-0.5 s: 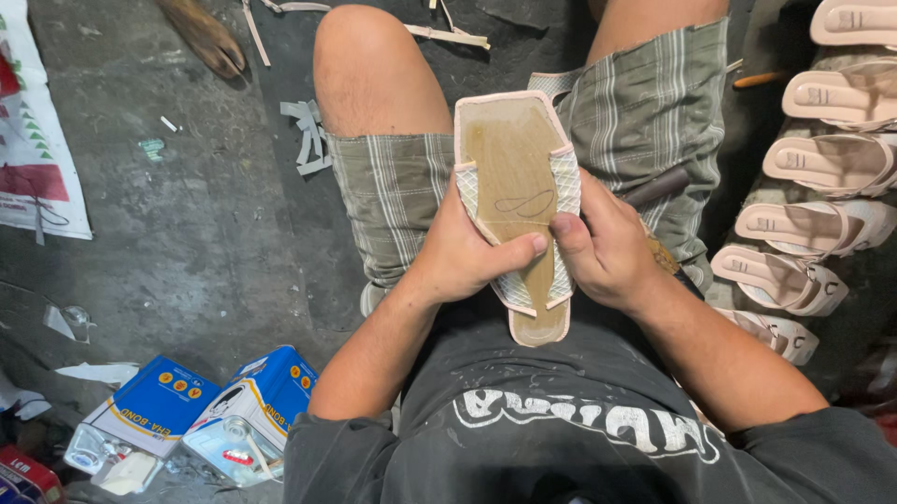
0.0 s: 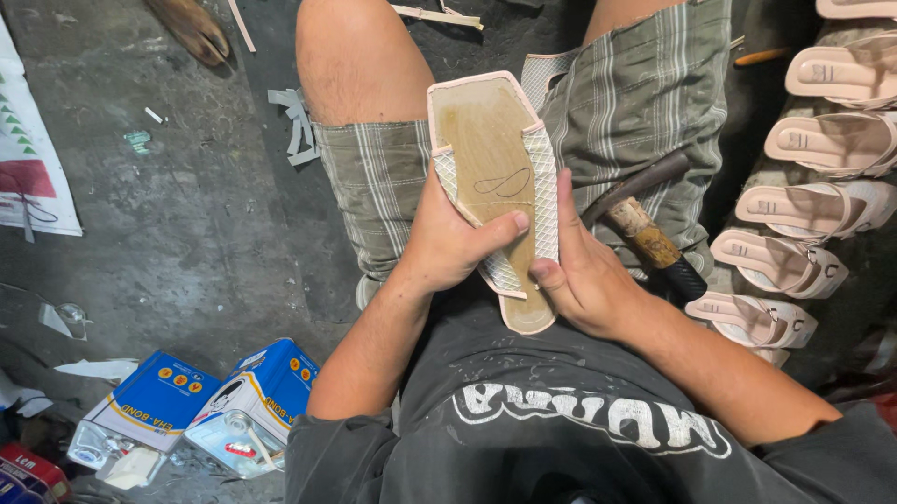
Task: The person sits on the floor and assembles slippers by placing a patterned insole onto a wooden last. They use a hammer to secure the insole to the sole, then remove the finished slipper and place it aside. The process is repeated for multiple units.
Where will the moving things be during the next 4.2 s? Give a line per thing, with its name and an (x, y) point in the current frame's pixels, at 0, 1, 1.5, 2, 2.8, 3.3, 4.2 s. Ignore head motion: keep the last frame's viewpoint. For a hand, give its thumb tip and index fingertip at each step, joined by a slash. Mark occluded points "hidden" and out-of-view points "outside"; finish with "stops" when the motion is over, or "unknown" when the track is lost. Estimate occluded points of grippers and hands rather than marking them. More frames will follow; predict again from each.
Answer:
slipper with woven white upper on a last: (499, 196) (537, 196) (546, 197) (546, 195) (545, 195) (557, 186) (565, 90)
left hand: (522, 219)/(488, 143) (488, 182)/(499, 143) (487, 204)/(512, 133) (527, 204)/(508, 113) (518, 192)/(496, 129) (533, 209)/(500, 115) (447, 128)/(394, 68)
right hand: (533, 264)/(570, 171) (527, 290)/(557, 176) (547, 228)/(554, 150) (550, 223)/(560, 148) (545, 229)/(563, 149) (560, 214)/(567, 148) (592, 244)/(622, 185)

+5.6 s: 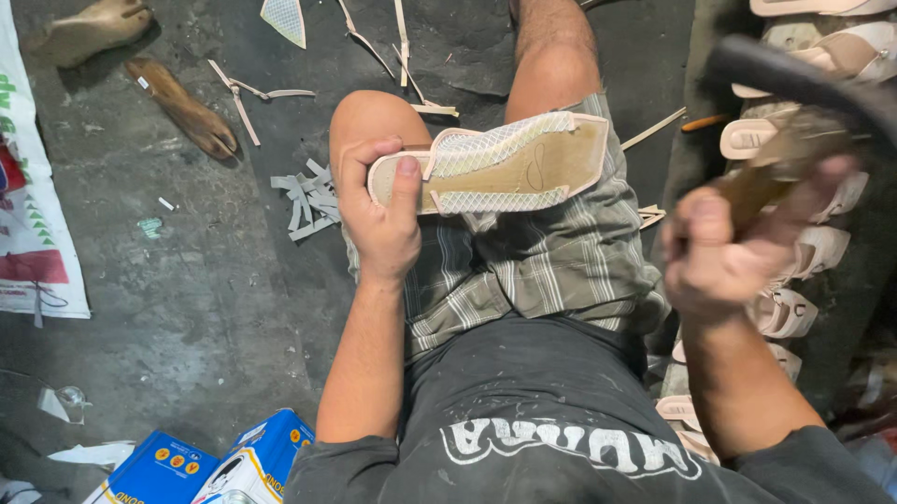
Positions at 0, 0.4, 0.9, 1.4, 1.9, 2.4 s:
slipper with woven white upper on a last: (493, 167) (496, 169) (488, 166) (489, 156) (485, 163) (476, 183)
cobbler's hammer with wooden handle: (778, 154) (729, 205) (666, 238) (591, 224) (527, 287) (449, 242)
left hand: (408, 163)/(394, 152) (409, 156)/(396, 145) (402, 138)/(390, 128) (404, 137)/(393, 129) (392, 145)/(384, 134) (381, 154)/(381, 143)
right hand: (678, 205)/(749, 135) (687, 233)/(793, 176) (623, 278)/(659, 226) (588, 269)/(624, 210) (545, 275)/(543, 249) (520, 249)/(510, 191)

